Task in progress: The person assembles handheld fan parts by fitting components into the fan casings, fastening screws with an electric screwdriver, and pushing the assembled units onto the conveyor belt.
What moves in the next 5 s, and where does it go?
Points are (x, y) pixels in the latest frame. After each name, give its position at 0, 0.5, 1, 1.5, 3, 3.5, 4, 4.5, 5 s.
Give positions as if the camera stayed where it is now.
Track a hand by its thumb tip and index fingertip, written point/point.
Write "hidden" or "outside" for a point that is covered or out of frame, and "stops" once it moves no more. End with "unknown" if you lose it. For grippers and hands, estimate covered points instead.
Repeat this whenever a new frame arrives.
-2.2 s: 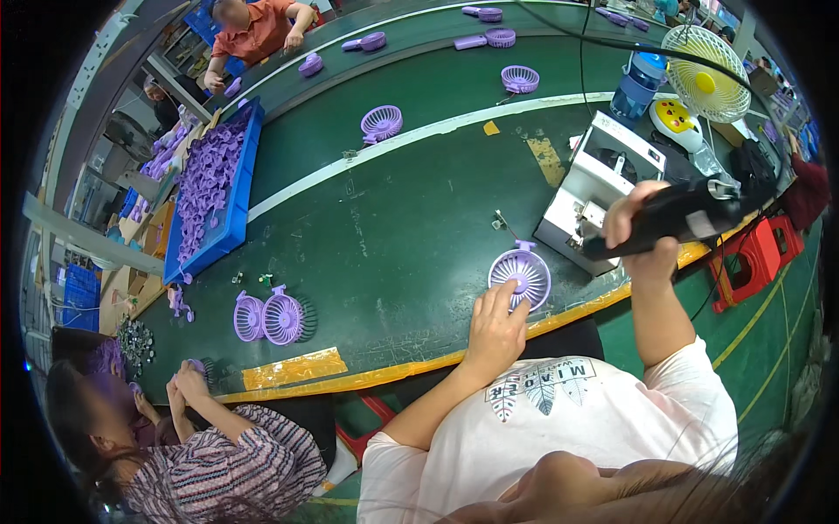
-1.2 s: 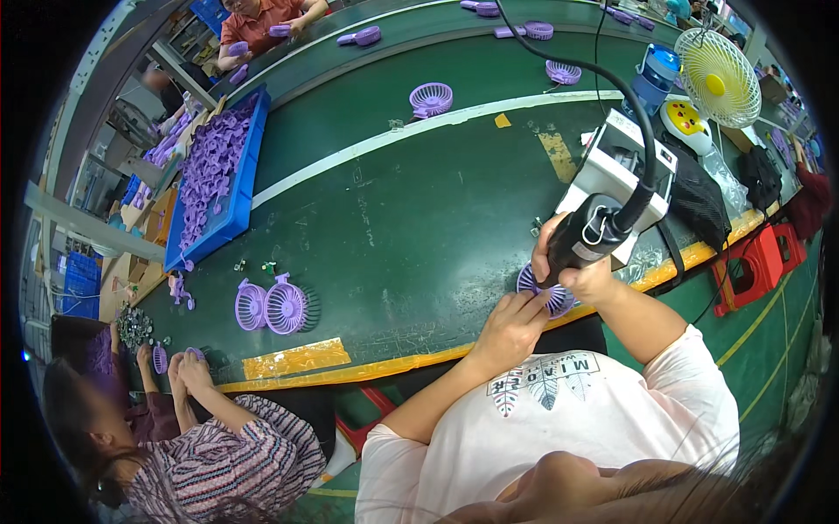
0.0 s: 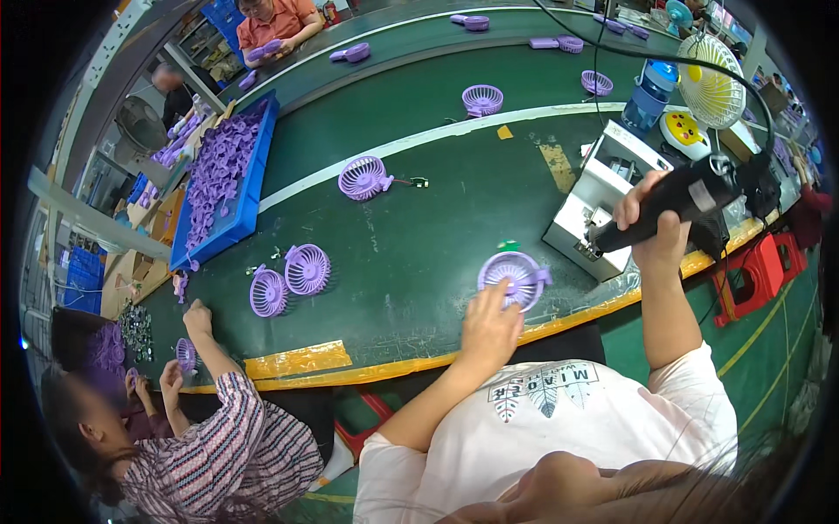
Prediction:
black electric screwdriver: (671, 202) (688, 213) (631, 247) (594, 272) (584, 236) (615, 235) (608, 254) (676, 219) (632, 249)
purple round fan casing: (511, 280) (539, 278) (537, 280) (534, 278) (538, 282) (439, 157) (455, 96) stops
purple round fan casing: (307, 270) (307, 270) (307, 270) (307, 270) (307, 270) (307, 270) (393, 220) (519, 275) (544, 282)
left hand: (518, 319)/(516, 307) (542, 321)/(536, 313) (544, 319)/(537, 311) (544, 318)/(537, 310) (536, 325)/(539, 315) (447, 202)/(450, 181) (390, 199)/(374, 180) (512, 316)/(517, 305) (545, 321)/(539, 314)
right hand: (671, 223)/(645, 183) (686, 236)/(659, 182) (628, 283)/(596, 231) (563, 317)/(555, 266) (565, 275)/(549, 228) (608, 257)/(584, 218) (593, 282)/(573, 233) (683, 243)/(655, 190) (629, 284)/(597, 235)

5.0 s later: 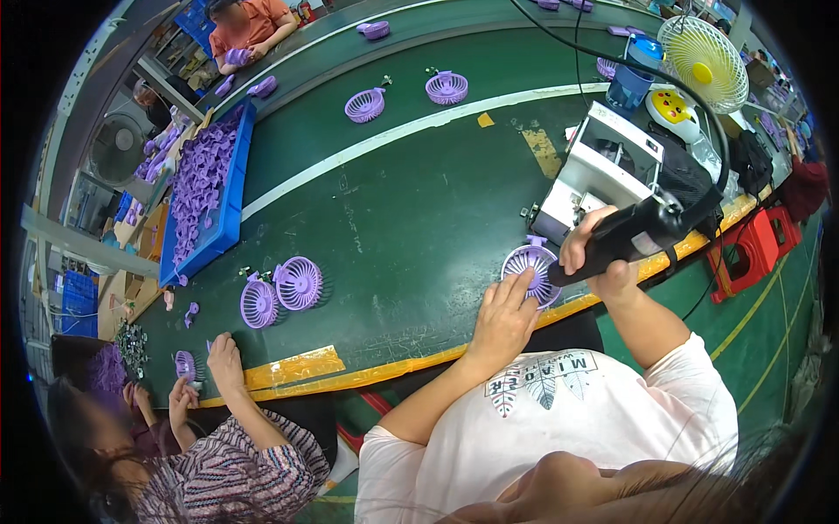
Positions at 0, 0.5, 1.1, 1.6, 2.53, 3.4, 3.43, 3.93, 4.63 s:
black electric screwdriver: (623, 237) (601, 259) (669, 195) (596, 239) (685, 207) (595, 249) (588, 248) (649, 216) (623, 215)
purple round fan casing: (532, 276) (530, 277) (537, 287) (537, 287) (357, 184) stops
purple round fan casing: (298, 283) (298, 283) (298, 283) (298, 283) (294, 285) (512, 275) (513, 275) (516, 280) (525, 285)
left hand: (537, 313)/(531, 306) (536, 313)/(531, 306) (532, 323)/(540, 311) (541, 325)/(543, 312) (335, 292)/(309, 278) (531, 311)/(523, 305) (531, 311)/(523, 305) (529, 314)/(523, 307) (535, 319)/(533, 310)
right hand: (622, 275)/(585, 223) (585, 299)/(562, 249) (678, 224)/(640, 174) (587, 280)/(555, 234) (697, 247)/(659, 174) (580, 296)/(552, 239) (573, 296)/(548, 240) (649, 252)/(604, 198) (640, 243)/(588, 196)

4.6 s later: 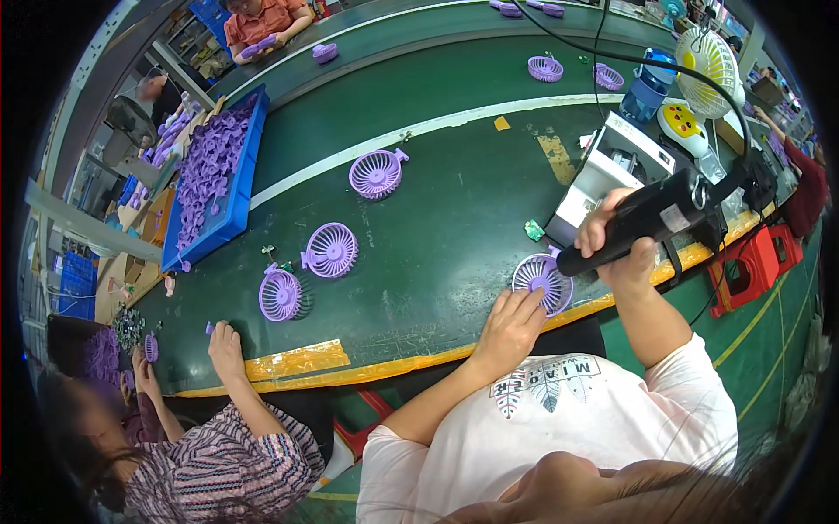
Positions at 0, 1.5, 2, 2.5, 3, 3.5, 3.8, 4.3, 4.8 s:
black electric screwdriver: (638, 221) (588, 243) (698, 224) (645, 235) (611, 255) (686, 210) (661, 217) (585, 236) (676, 218)
purple round fan casing: (541, 284) (537, 70) stops
purple round fan casing: (330, 250) (330, 250) (408, 258) (543, 281) (541, 280) (529, 275) (548, 285) (546, 285) (377, 169)
left hand: (543, 321)/(542, 313) (427, 214)/(450, 186) (420, 292)/(417, 280) (543, 319)/(537, 310) (542, 319)/(536, 311) (525, 318)/(532, 307) (540, 326)/(546, 315) (541, 324)/(543, 315) (411, 250)/(401, 230)
right hand: (654, 249)/(605, 202) (568, 274)/(554, 228) (700, 266)/(672, 193) (652, 265)/(609, 220) (600, 290)/(575, 245) (689, 242)/(658, 185) (674, 244)/(628, 200) (573, 281)/(546, 236) (688, 251)/(647, 185)

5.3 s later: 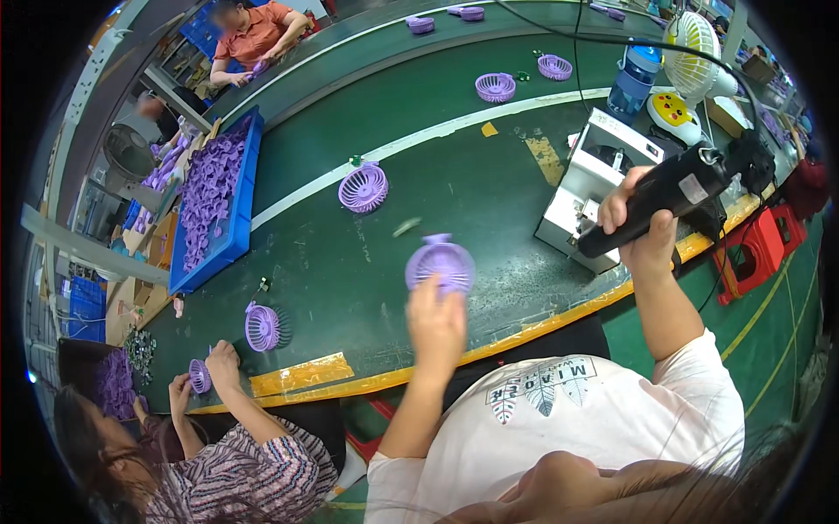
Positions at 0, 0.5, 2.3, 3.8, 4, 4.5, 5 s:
black electric screwdriver: (659, 198) (606, 250) (577, 244) (632, 244) (616, 254) (606, 245) (665, 198)
purple round fan casing: (439, 269) (525, 283) (538, 295) (408, 126) stops
purple round fan casing: (262, 327) (262, 327) (262, 327) (534, 287) (533, 285) (531, 286) (543, 293)
left hand: (459, 302)/(452, 297) (536, 319)/(526, 313) (539, 329)/(542, 320) (543, 321)/(533, 315) (543, 321)/(533, 314) (538, 320)/(533, 313) (536, 332)/(543, 321)
right hand: (672, 222)/(628, 182) (599, 292)/(567, 242) (562, 289)/(542, 243) (636, 282)/(597, 231) (606, 297)/(576, 243) (599, 285)/(568, 236) (673, 223)/(634, 181)

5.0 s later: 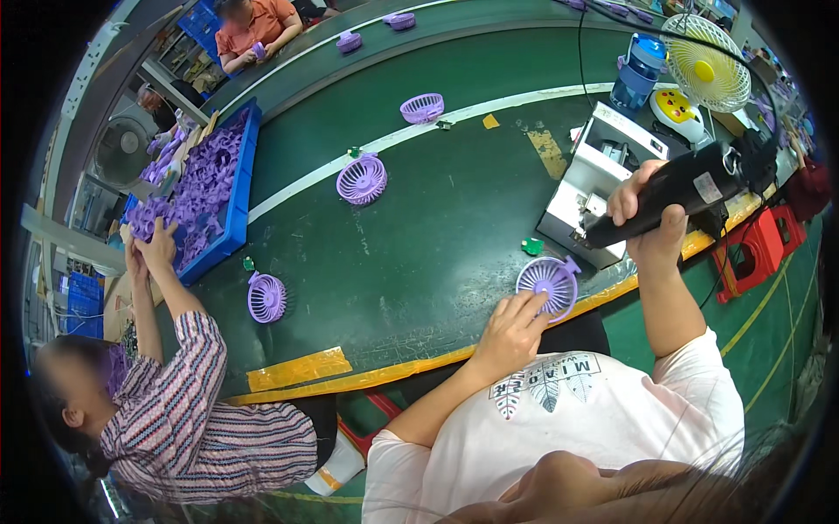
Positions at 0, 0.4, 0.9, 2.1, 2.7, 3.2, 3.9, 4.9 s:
black electric screwdriver: (669, 195) (598, 236) (600, 225) (685, 219) (657, 215) (606, 265) (637, 231) (591, 244)
purple round fan casing: (545, 288) (542, 289) (527, 293) (415, 96) stops
purple round fan casing: (266, 299) (266, 299) (266, 299) (282, 302) (524, 285) (524, 284) (526, 286) (542, 288)
left hand: (535, 326)/(543, 315) (545, 325)/(545, 316) (531, 326)/(534, 319) (316, 313)/(298, 295) (538, 318)/(527, 310) (538, 321)/(528, 308) (538, 322)/(527, 310) (545, 325)/(541, 318)
right hand: (677, 220)/(638, 177) (589, 277)/(559, 231) (594, 266)/(560, 216) (695, 258)/(651, 195) (677, 232)/(626, 192) (600, 317)/(567, 251) (640, 272)/(594, 219) (588, 298)/(547, 234)

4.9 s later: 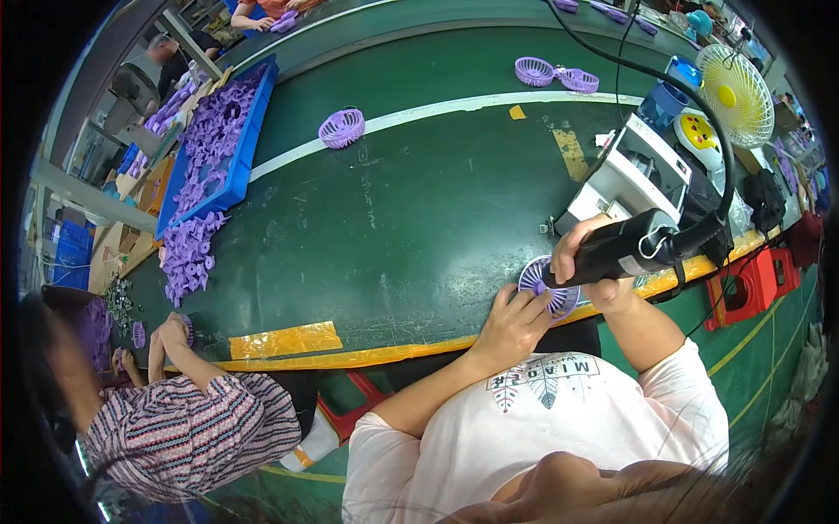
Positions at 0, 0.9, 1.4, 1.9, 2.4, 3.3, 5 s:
black electric screwdriver: (616, 250) (645, 228) (588, 237) (495, 202) (458, 229) (463, 180) (514, 193)
purple round fan casing: (548, 287) (434, 224) (428, 91) stops
left hand: (547, 325)/(544, 317) (446, 255)/(436, 254) (459, 178)/(456, 134) (479, 196)/(493, 198) (479, 216)/(477, 205) (476, 211)/(473, 207) (471, 196)/(475, 192)
right hand: (608, 304)/(571, 234) (650, 254)/(611, 206) (582, 271)/(558, 208) (484, 236)/(485, 187) (465, 252)/(475, 203) (469, 220)/(480, 198) (483, 230)/(481, 201)

